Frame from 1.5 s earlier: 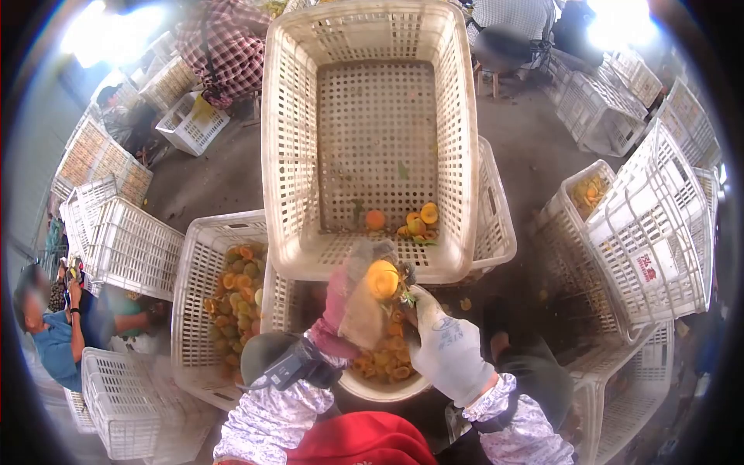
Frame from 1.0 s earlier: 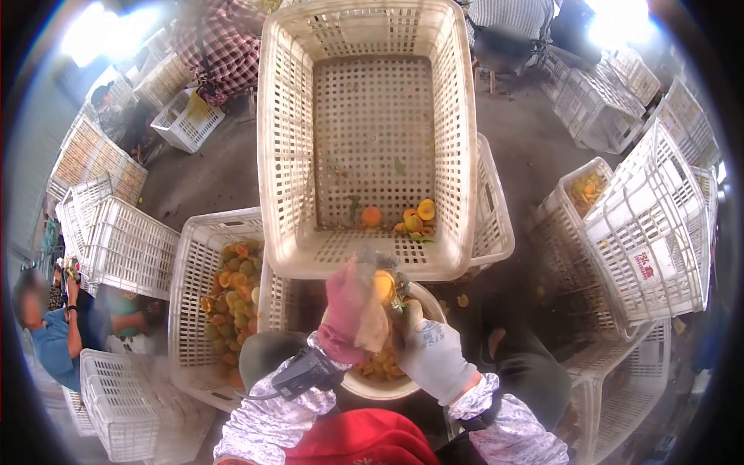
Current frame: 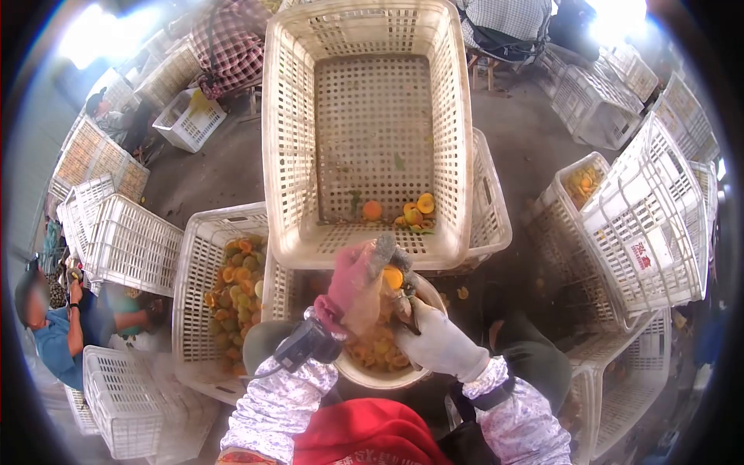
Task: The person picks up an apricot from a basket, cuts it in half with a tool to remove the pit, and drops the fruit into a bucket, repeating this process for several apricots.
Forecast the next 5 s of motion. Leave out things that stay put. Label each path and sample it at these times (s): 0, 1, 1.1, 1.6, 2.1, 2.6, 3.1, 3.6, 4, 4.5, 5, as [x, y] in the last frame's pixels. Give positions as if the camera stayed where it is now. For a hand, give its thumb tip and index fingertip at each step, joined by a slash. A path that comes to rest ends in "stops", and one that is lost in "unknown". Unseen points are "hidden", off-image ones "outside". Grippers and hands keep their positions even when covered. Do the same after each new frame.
metal loop pitting tool: [403, 305] [391, 345] [392, 359] [467, 335] [470, 313] [433, 280] [422, 287] [421, 295] [424, 290] [420, 290] [417, 290]
apricot half: [392, 278] [271, 272] [237, 284] hidden hidden hidden hidden hidden hidden hidden hidden
apricot half: [372, 210] [372, 210] [372, 210] [384, 203] [395, 196] [412, 262] [415, 262] [409, 265] stops
left hand: [383, 239]/[399, 259] [251, 250]/[258, 236] [235, 272]/[227, 252] [381, 207]/[365, 199] [372, 198]/[387, 190] [413, 267]/[421, 246] [417, 249]/[429, 233] [418, 258]/[424, 246] [408, 267]/[419, 258] [411, 277]/[407, 247] [410, 257]/[410, 241]
right hand: [394, 324]/[396, 312] [386, 369]/[395, 358] [395, 371]/[406, 361] [464, 353]/[471, 334] [466, 333]/[474, 316] [432, 307]/[442, 288] [420, 318]/[429, 277] [419, 319]/[430, 300] [420, 321]/[434, 303] [411, 317]/[426, 300] [413, 320]/[425, 286]

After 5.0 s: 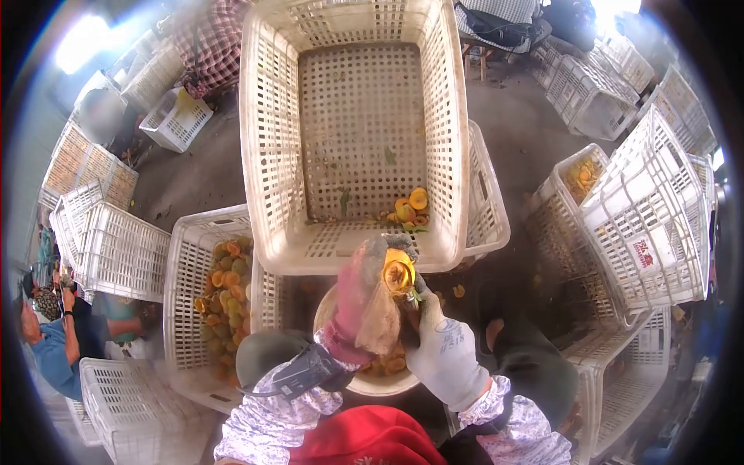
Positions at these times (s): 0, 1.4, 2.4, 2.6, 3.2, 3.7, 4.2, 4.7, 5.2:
metal loop pitting tool: [410, 299] [423, 350] [438, 309] [427, 311] [414, 309] [416, 315] [411, 320] [405, 327] [402, 348]
apricot half: [406, 213] [406, 213] [418, 285] [411, 288] [403, 289] [406, 297] [405, 298] [396, 303] [398, 321]
left hand: [401, 268]/[402, 249] [364, 228]/[354, 212] [381, 273]/[401, 264] [380, 267]/[408, 270] [390, 278]/[416, 272] [392, 260]/[421, 271] [380, 259]/[413, 276] [376, 259]/[410, 280] [383, 269]/[411, 291]
right hand: [406, 331]/[419, 295] [437, 367]/[441, 359] [441, 335]/[451, 316] [429, 338]/[437, 313] [413, 331]/[423, 313] [418, 338]/[427, 319] [407, 348]/[410, 328] [399, 351]/[401, 336] [392, 365]/[394, 367]

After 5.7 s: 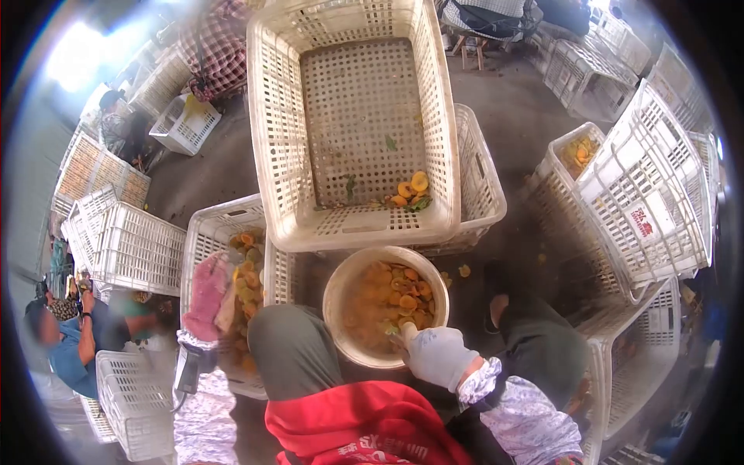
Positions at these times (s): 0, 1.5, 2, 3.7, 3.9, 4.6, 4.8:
metal loop pitting tool: [394, 332] [428, 277] [413, 289] [402, 315] [383, 317] [433, 332] [436, 329]
apricot half: [405, 189] [411, 261] [398, 267] [305, 274] [273, 289] hidden hidden
apricot half: [398, 200] [398, 200] [398, 200] [398, 200] [398, 200] [336, 208] [316, 212]
left hand: [232, 264]/[228, 247] [417, 263]/[428, 252] [383, 228]/[418, 251] [290, 249]/[308, 252] [252, 281]/[258, 259] [413, 180]/[408, 169] [419, 189]/[418, 181]
right hand: [404, 346]/[415, 339] [430, 305]/[441, 285] [413, 313]/[420, 296] [415, 331]/[413, 312] [407, 335]/[405, 326] [448, 341]/[448, 322] [456, 339]/[453, 320]

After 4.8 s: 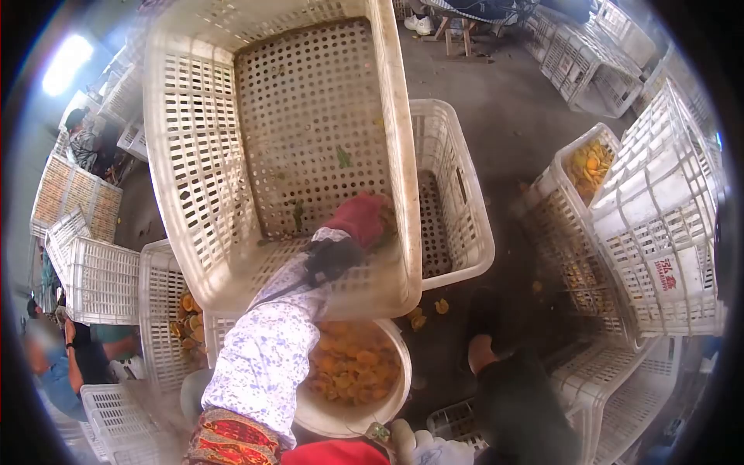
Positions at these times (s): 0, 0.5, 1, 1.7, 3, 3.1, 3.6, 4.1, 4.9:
metal loop pitting tool: [378, 434] [364, 439] [391, 431] [364, 410] [338, 401] [338, 404] [328, 423] [316, 433] [372, 421]
apricot half: [222, 290] [154, 316] hidden hidden hidden hidden hidden hidden hidden
apricot half: hidden [354, 248] [328, 287] [292, 342] [314, 383] [292, 408] [315, 396] [303, 369] hidden
left hand: [380, 220]/[380, 206] [169, 308]/[167, 283] [366, 211]/[355, 207] [275, 335]/[305, 300] [259, 346]/[315, 359] [252, 402]/[303, 399] [288, 376]/[328, 384] [279, 355]/[313, 340] [348, 218]/[349, 215]
right hand: [403, 446]/[400, 424] [388, 453]/[392, 439] [413, 444]/[413, 421] [359, 438]/[371, 414] [336, 426]/[349, 415] [339, 428]/[352, 418] [323, 459]/[331, 455] [313, 457]/outside [379, 440]/[390, 432]

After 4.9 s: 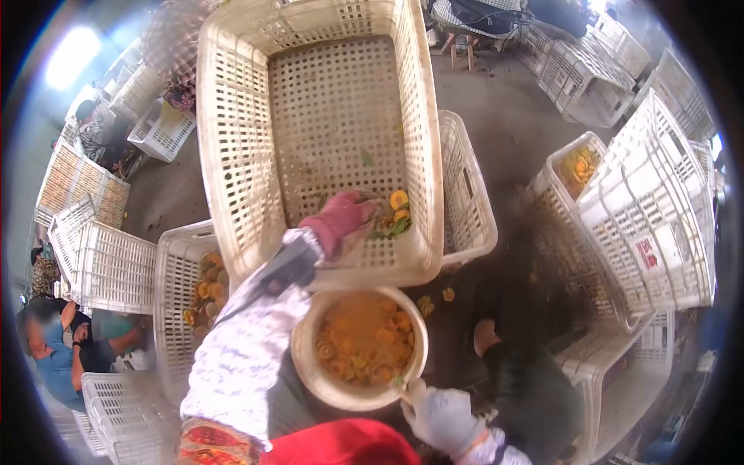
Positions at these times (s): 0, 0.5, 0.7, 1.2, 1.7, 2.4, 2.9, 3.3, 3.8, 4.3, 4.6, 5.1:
metal loop pitting tool: [399, 382] [405, 379] [398, 385] [405, 380] [414, 361] [372, 377] [362, 373] [362, 371] [362, 376] [344, 384] [352, 384] [369, 377]
apricot half: [401, 216] hidden hidden hidden [338, 250] [337, 357] [334, 357] [340, 349] [322, 366] [320, 349] [320, 350] hidden
apricot half: [399, 200] hidden hidden hidden [339, 216] [330, 329] [328, 330] [350, 323] [332, 347] [324, 326] [310, 322] [152, 304]
left hand: [377, 204]/[375, 204] [409, 216]/[405, 201] [408, 219]/[409, 201] [408, 225]/[411, 214] [340, 225]/[364, 220] [354, 376]/[348, 334] [321, 348]/[348, 321] [333, 321]/[352, 312] [335, 331]/[355, 331] [306, 317]/[328, 309] [312, 327]/[325, 308] [164, 304]/[158, 289]
right hand: [406, 401]/[415, 393] [418, 394]/[422, 375] [412, 399]/[416, 380] [424, 395]/[423, 374] [412, 380]/[422, 364] [381, 397]/[391, 383] [368, 395]/[379, 385] [366, 394]/[377, 381] [363, 399]/[366, 387] [343, 412]/[345, 395] [349, 412]/[353, 407] [383, 396]/[393, 384]

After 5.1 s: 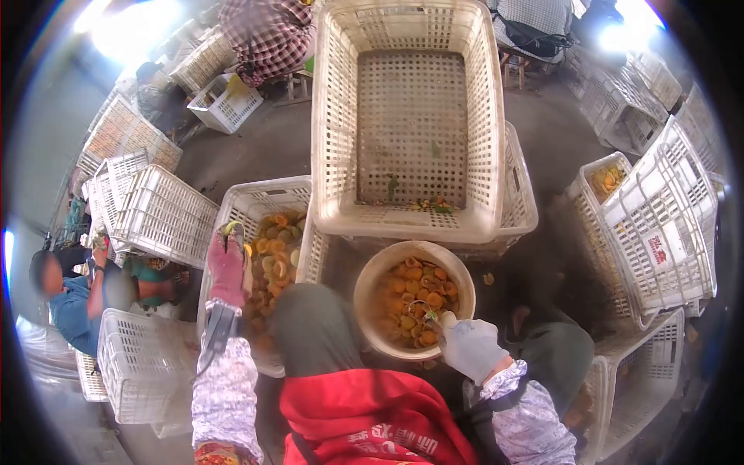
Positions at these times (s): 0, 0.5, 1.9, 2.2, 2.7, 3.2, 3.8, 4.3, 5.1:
metal loop pitting tool: [431, 316] [428, 289] [421, 299] [424, 299] [430, 306] [421, 309] [419, 311] [415, 323] [441, 328]
apricot half: [232, 230] [362, 254] [410, 277] [408, 278] [414, 281] [407, 278] [411, 281] [406, 287] [238, 299]
left hand: [243, 234]/[237, 222] [333, 252]/[368, 230] [400, 264]/[421, 254] [411, 282]/[429, 276] [417, 298]/[430, 274] [394, 258]/[419, 258] [403, 250]/[422, 266] [392, 246]/[417, 274] [222, 303]/[224, 288]
right hand: [441, 335]/[451, 325] [422, 315]/[434, 297] [416, 325]/[424, 309] [421, 323]/[432, 308] [425, 326]/[430, 317] [420, 330]/[420, 315] [416, 331]/[417, 326] [414, 345]/[420, 347] [444, 347]/[455, 337]

